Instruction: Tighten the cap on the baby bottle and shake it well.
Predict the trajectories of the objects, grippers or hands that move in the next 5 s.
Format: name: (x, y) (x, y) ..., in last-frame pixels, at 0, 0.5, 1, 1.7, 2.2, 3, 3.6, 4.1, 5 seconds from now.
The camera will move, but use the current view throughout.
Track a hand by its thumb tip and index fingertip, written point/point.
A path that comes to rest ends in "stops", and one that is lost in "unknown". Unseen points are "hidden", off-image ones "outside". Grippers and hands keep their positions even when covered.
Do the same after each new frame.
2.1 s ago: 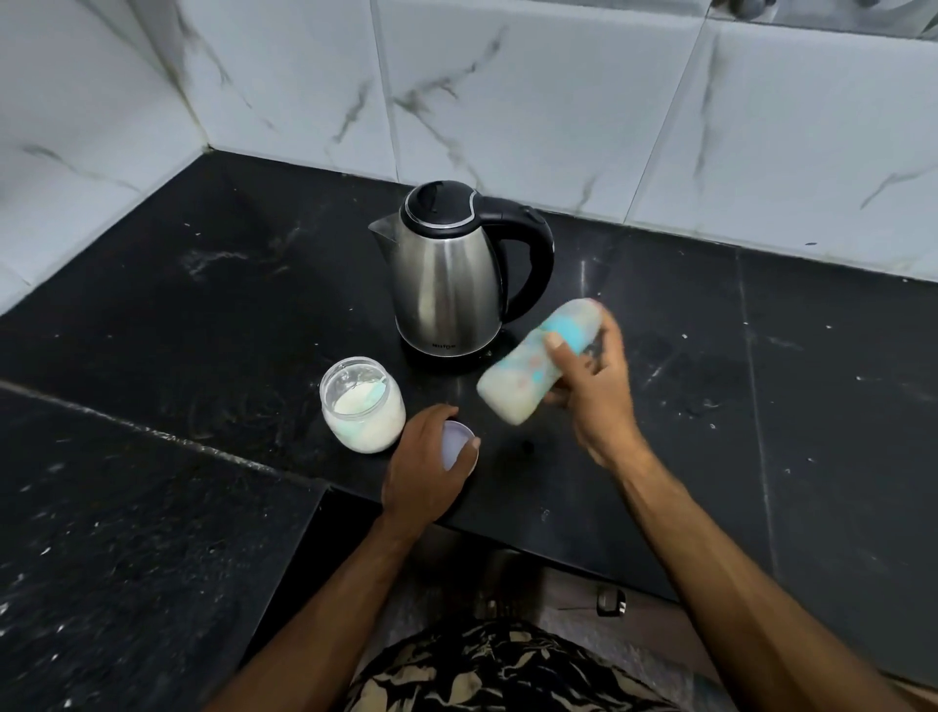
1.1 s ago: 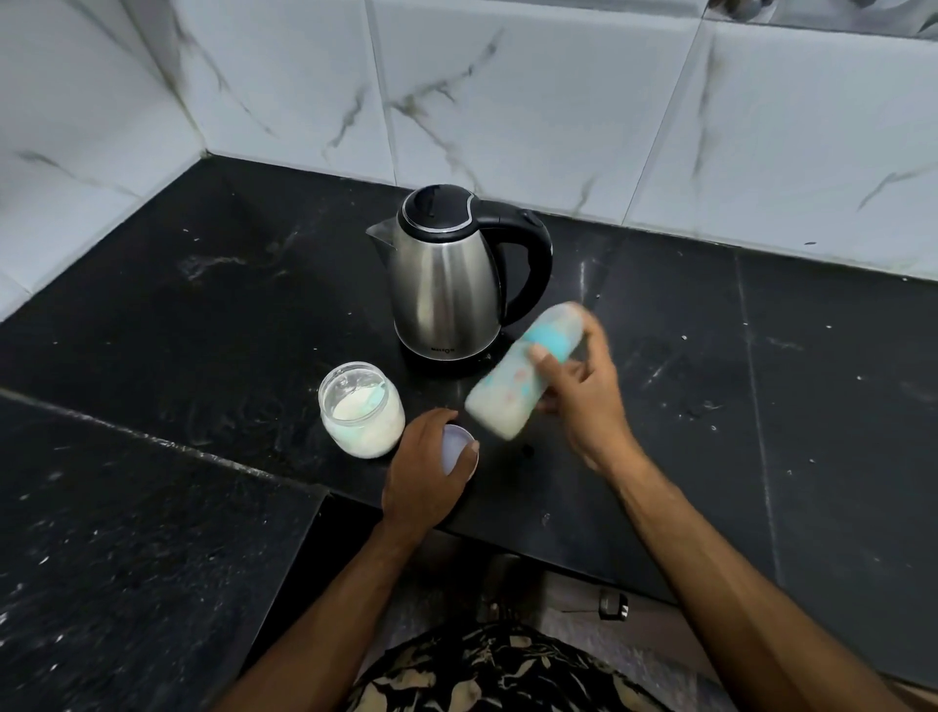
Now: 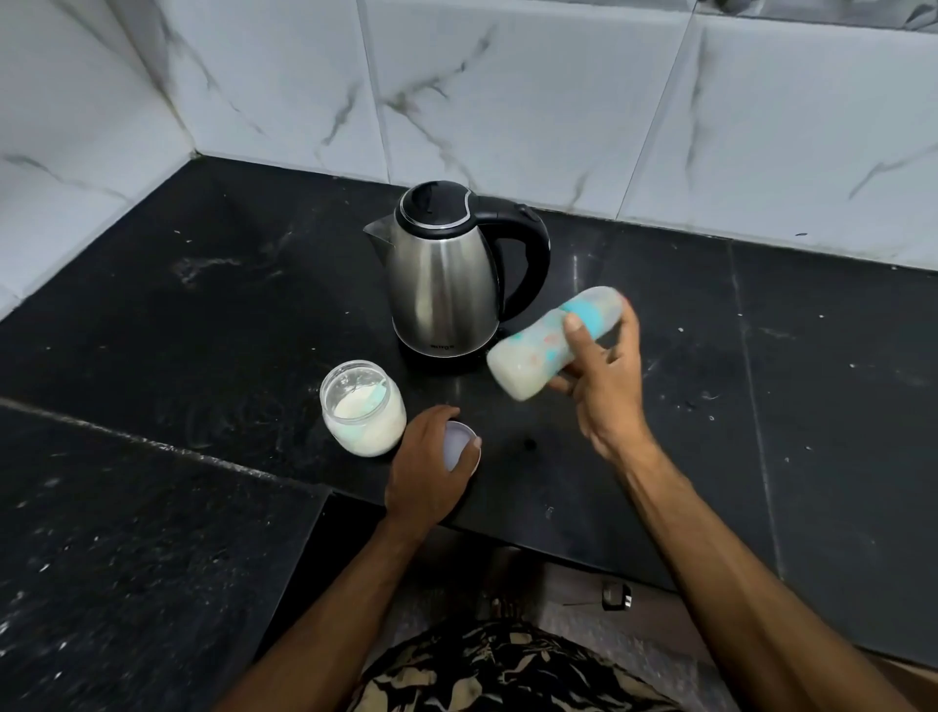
baby bottle with teal collar: (555, 342) (503, 410) (552, 356) (566, 350) (518, 404) (520, 395) (512, 402) (530, 382) (510, 398)
right hand: (558, 326)/(590, 296) (502, 398)/(522, 332) (556, 339)/(589, 307) (572, 331)/(601, 304) (520, 383)/(547, 328) (519, 380)/(547, 326) (515, 380)/(542, 330) (534, 364)/(564, 318) (508, 379)/(539, 325)

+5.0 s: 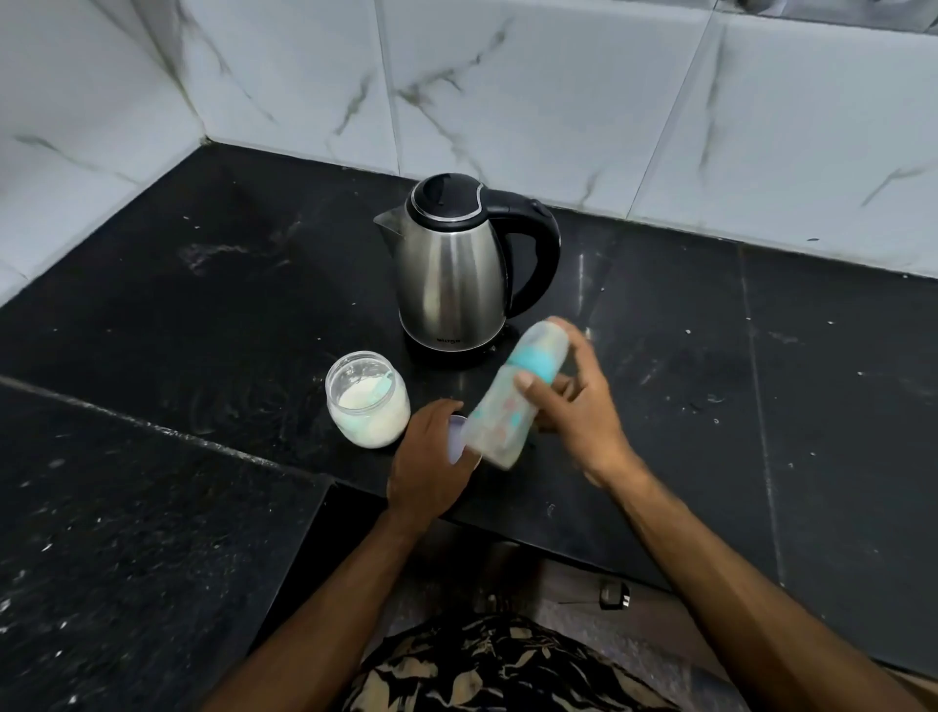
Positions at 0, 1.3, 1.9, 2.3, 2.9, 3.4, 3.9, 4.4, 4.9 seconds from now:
baby bottle with teal collar: (516, 393) (519, 397) (557, 337) (534, 375) (565, 348) (514, 401) (532, 370) (571, 330) (517, 393)
right hand: (515, 375)/(548, 321) (516, 391)/(545, 322) (545, 346)/(593, 264) (534, 367)/(569, 301) (571, 332)/(603, 301) (515, 388)/(541, 326) (535, 353)/(570, 301) (577, 313)/(611, 286) (521, 376)/(550, 316)

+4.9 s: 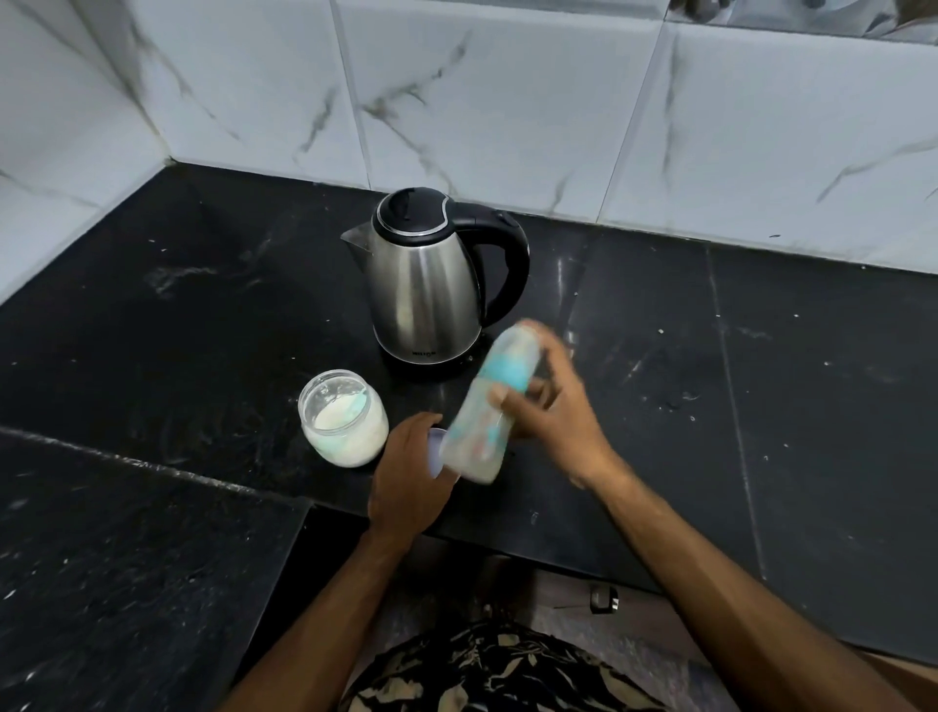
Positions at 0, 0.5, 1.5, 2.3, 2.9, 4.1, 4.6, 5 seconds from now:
baby bottle with teal collar: (491, 404) (491, 404) (507, 372) (483, 411) (536, 345) (524, 353) (471, 426) (466, 426)
right hand: (494, 387)/(520, 325) (487, 396)/(512, 325) (512, 357)/(544, 305) (484, 395)/(510, 329) (539, 327)/(572, 294) (531, 335)/(558, 303) (467, 413)/(490, 345) (466, 417)/(485, 345)

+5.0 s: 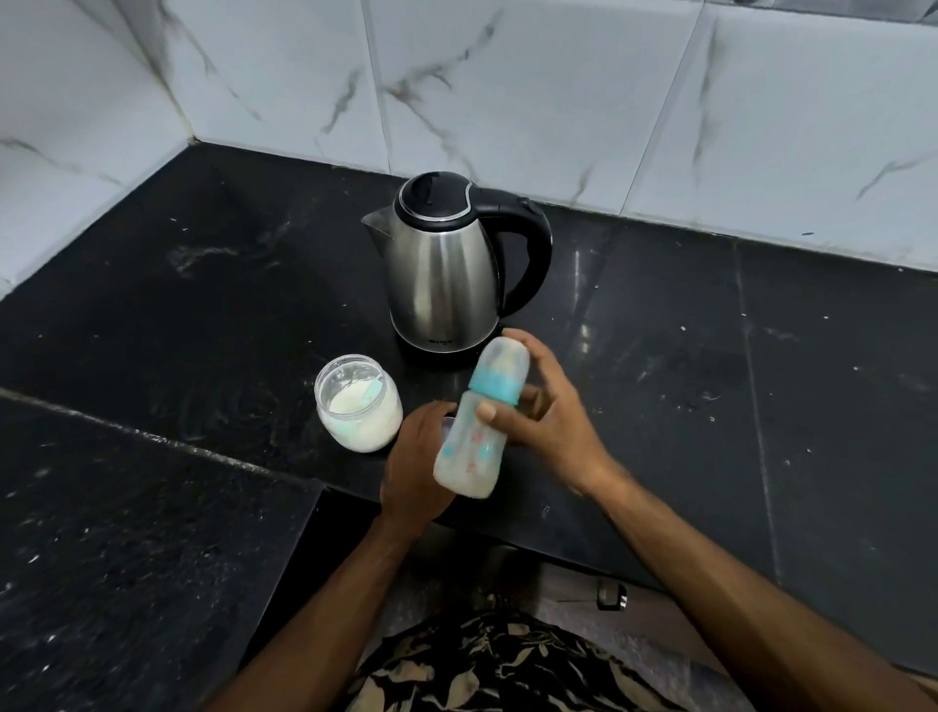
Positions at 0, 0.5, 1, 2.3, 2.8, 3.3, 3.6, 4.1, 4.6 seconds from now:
baby bottle with teal collar: (482, 417) (523, 371) (544, 342) (497, 411) (534, 357) (533, 357) (551, 337) (496, 406) (514, 370)
right hand: (483, 407)/(505, 336) (531, 350)/(560, 303) (550, 322)/(583, 290) (495, 400)/(519, 330) (537, 337)/(573, 296) (542, 339)/(571, 298) (553, 318)/(587, 286) (496, 393)/(521, 324) (515, 355)/(549, 301)

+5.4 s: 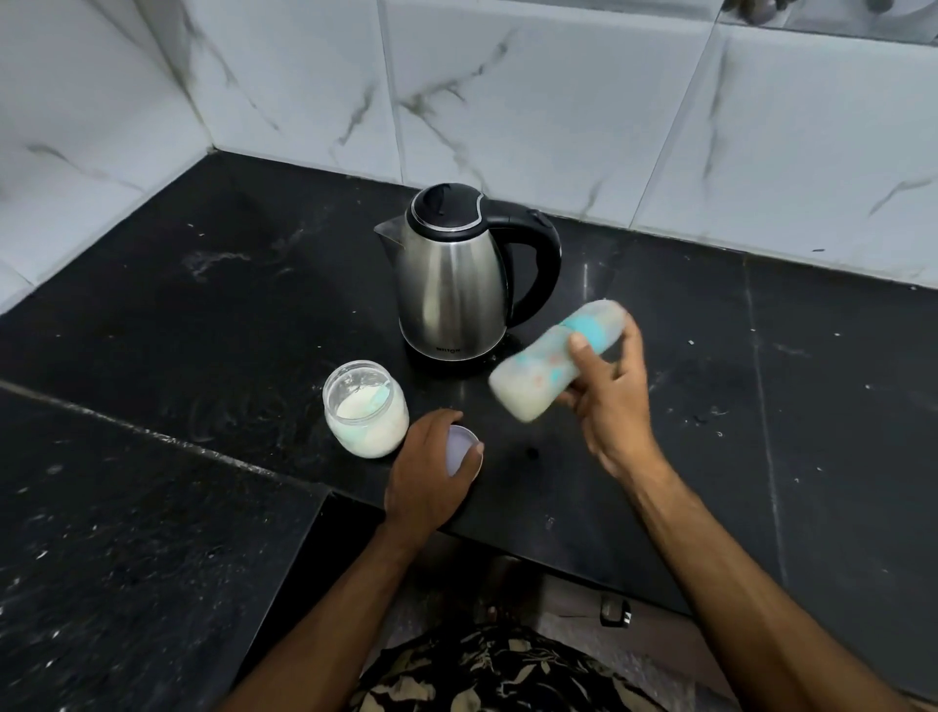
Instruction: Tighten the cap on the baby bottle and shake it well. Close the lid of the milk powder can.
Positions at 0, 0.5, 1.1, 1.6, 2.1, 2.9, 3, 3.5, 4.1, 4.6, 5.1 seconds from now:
baby bottle with teal collar: (557, 360) (539, 374) (538, 372) (544, 364) (499, 421) (506, 426) (550, 372) (534, 351) (527, 352) stops
left hand: (476, 444)/(457, 417) (477, 445)/(457, 419) (478, 445)/(457, 419) (478, 444)/(458, 419) (484, 451)/(468, 432) (482, 451)/(463, 429) (476, 444)/(456, 419) (476, 446)/(456, 420) (477, 445)/(455, 418) (477, 443)/(450, 412) (481, 461)/(436, 417)
right hand: (566, 341)/(594, 308) (547, 356)/(578, 320) (545, 354)/(575, 314) (557, 345)/(580, 315) (500, 412)/(522, 343) (501, 416)/(526, 345) (557, 351)/(592, 312) (518, 361)/(564, 276) (508, 366)/(536, 297) (515, 385)/(559, 322) (496, 468)/(510, 412)

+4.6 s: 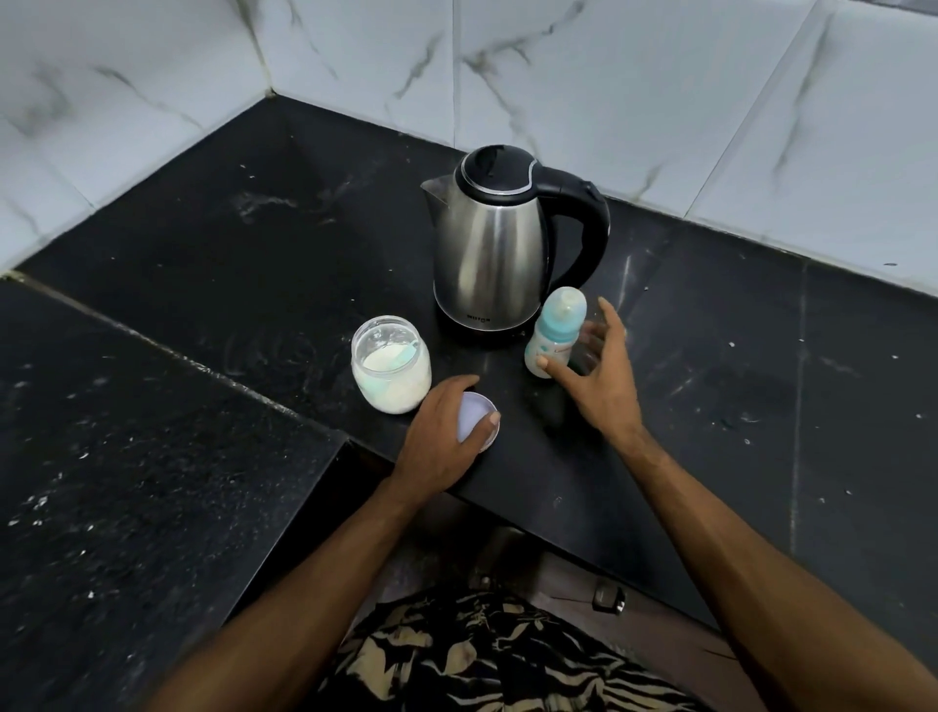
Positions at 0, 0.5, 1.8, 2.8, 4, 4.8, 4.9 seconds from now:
round lavender jar lid: (472, 420) (472, 414) (384, 347) stops
left hand: (495, 413)/(473, 380) (497, 431)/(458, 383) (415, 394)/(367, 333) stops
right hand: (542, 362)/(596, 305) (511, 441)/(533, 388) (382, 378)/(347, 320) (370, 375)/(365, 292) (378, 384)/(354, 309) (382, 386)/(361, 297) (368, 380)/(371, 288)

